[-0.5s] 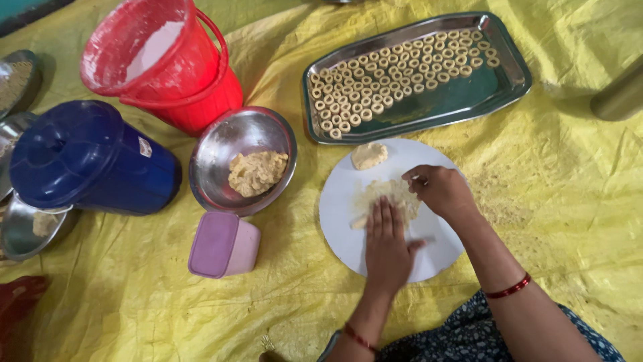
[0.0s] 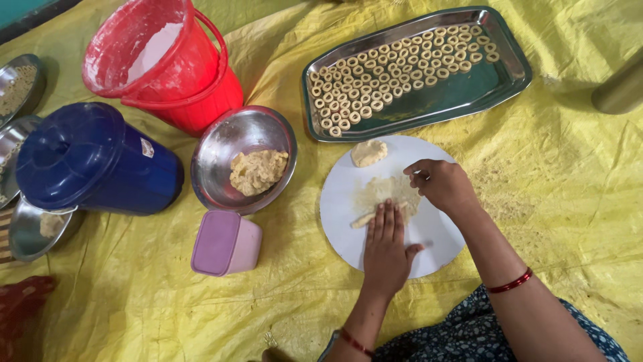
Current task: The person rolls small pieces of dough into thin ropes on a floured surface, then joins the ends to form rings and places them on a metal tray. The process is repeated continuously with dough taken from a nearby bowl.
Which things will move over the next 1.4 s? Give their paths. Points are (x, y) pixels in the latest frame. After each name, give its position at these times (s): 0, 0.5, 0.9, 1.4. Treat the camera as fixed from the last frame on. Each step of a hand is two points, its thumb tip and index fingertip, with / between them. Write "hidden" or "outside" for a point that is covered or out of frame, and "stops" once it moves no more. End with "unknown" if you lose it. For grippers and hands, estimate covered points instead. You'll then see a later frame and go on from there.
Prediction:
pale dough rope: (379, 214) (375, 211) (372, 200) (374, 206)
left hand: (425, 244)/(396, 204) (418, 243)/(395, 203) (411, 205)/(389, 176) (422, 223)/(398, 187)

